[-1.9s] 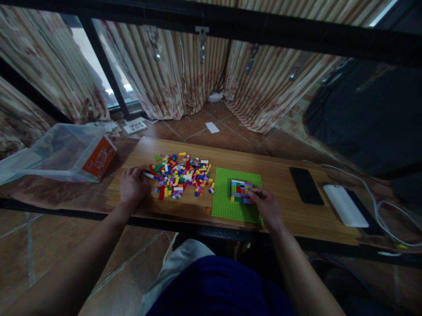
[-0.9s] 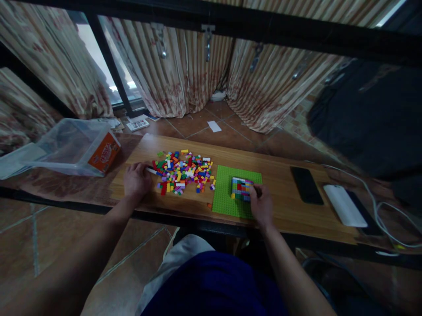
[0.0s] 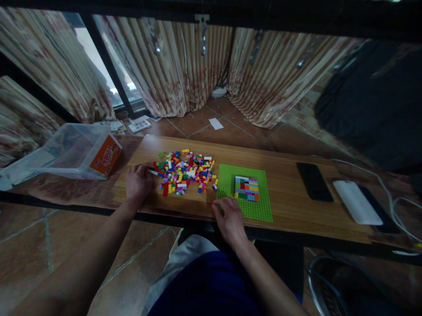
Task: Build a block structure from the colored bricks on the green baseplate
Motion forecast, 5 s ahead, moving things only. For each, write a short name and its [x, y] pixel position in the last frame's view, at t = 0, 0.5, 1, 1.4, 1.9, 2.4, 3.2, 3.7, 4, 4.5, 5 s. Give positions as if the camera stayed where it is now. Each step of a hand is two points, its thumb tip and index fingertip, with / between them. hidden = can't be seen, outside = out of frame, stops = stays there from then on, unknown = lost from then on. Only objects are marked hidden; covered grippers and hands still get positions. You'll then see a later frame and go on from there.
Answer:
small orange brick: [214, 203] [246, 203] [253, 191] [252, 192] [252, 192] [255, 192] [254, 190] [252, 190] [251, 190] [252, 189] hidden
right hand: [214, 205]/[211, 205] [246, 207]/[244, 204] [255, 192]/[254, 192] [254, 193]/[254, 193] [254, 193]/[253, 192] [254, 192]/[255, 192] [253, 190]/[253, 191] [247, 188]/[251, 189] stops

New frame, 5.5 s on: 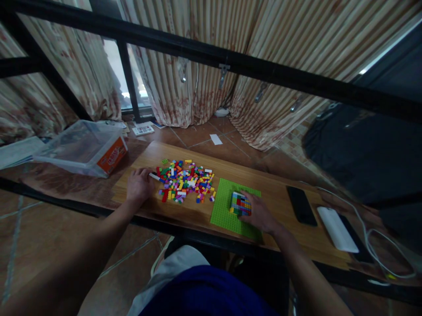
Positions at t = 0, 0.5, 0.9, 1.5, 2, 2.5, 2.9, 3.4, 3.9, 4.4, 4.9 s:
green baseplate with block structure: [237, 210] [244, 207] [248, 204] [250, 207] [247, 208] [243, 206] stops
long white brick: [154, 176] [154, 176] [154, 176] [153, 177] [153, 178] [157, 181] [159, 185] [195, 232] [188, 242] [181, 227] [196, 211]
left hand: [150, 178]/[153, 173] [149, 177]/[153, 173] [150, 177]/[153, 173] [149, 177]/[154, 174] [149, 179]/[155, 176] [153, 184]/[155, 184] [155, 188]/[154, 186] [193, 238]/[194, 232] [190, 243]/[187, 245] [181, 226]/[178, 228] [195, 213]/[192, 212]

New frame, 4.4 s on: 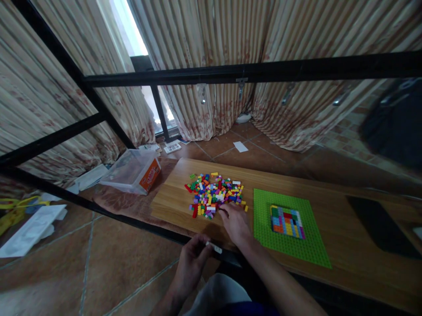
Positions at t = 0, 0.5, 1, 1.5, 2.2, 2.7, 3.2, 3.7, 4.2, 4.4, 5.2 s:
long white brick: [215, 248] [229, 230] [288, 204] [284, 204] [284, 204] [280, 205] stops
left hand: [215, 245]/[211, 245] [228, 230]/[225, 229] [267, 221]/[265, 207] [274, 216]/[270, 196] [277, 223]/[275, 200] [269, 225]/[268, 203] [213, 209]/[214, 201] [190, 198]/[191, 192] [182, 188]/[183, 182] stops
right hand: [221, 210]/[218, 212] [234, 234]/[228, 235] [293, 207]/[288, 207] [286, 206]/[281, 207] [286, 207]/[281, 208] [285, 205]/[280, 205] [266, 186]/[264, 192] [266, 188]/[264, 192] [280, 177]/[278, 182] [273, 181]/[270, 183] [236, 193]/[235, 195]

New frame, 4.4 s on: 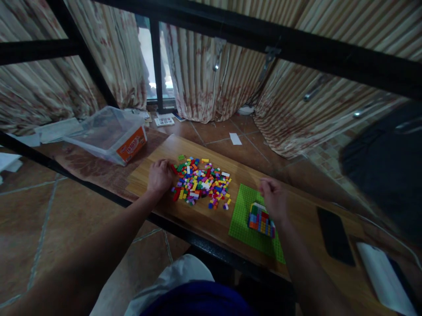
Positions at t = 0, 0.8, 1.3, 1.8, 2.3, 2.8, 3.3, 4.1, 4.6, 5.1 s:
yellow brick: hidden [222, 187] [232, 199] [277, 221] [272, 210] [270, 210] [269, 210] hidden hidden hidden
short white brick: [226, 174] [226, 174] [226, 174] [226, 174] [226, 174] [226, 174] [226, 174] [226, 174] [224, 173] [242, 201]
right hand: [262, 181]/[257, 182] [222, 185]/[220, 186] [237, 203]/[232, 199] [281, 225]/[277, 223] [278, 213]/[273, 212] [275, 212]/[271, 212] [274, 212]/[269, 214] [247, 182]/[242, 180] [224, 176]/[221, 176] [244, 203]/[240, 200]

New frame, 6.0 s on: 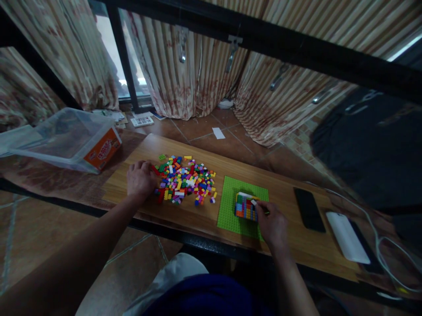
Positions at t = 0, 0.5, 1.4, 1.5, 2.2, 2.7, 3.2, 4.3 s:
short white brick: [254, 203] [256, 201] [204, 207] stops
right hand: [257, 203]/[255, 205] [258, 201]/[255, 202] [208, 195]/[204, 194] [206, 190]/[203, 187] [204, 192]/[202, 193] [206, 188]/[204, 188] [206, 192]/[206, 190] [198, 174]/[194, 173]

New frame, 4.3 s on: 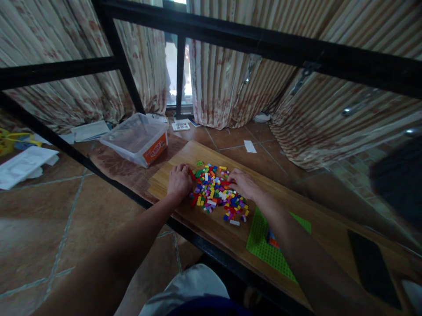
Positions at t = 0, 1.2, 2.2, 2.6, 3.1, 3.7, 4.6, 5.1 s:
long red brick: [229, 183] [293, 226] [289, 225] stops
right hand: [230, 185]/[227, 184] [301, 232]/[295, 232] [294, 228]/[291, 224] [294, 228]/[291, 225] [293, 227]/[291, 225] [305, 229]/[300, 227] [282, 218]/[277, 220] [280, 221]/[274, 218]

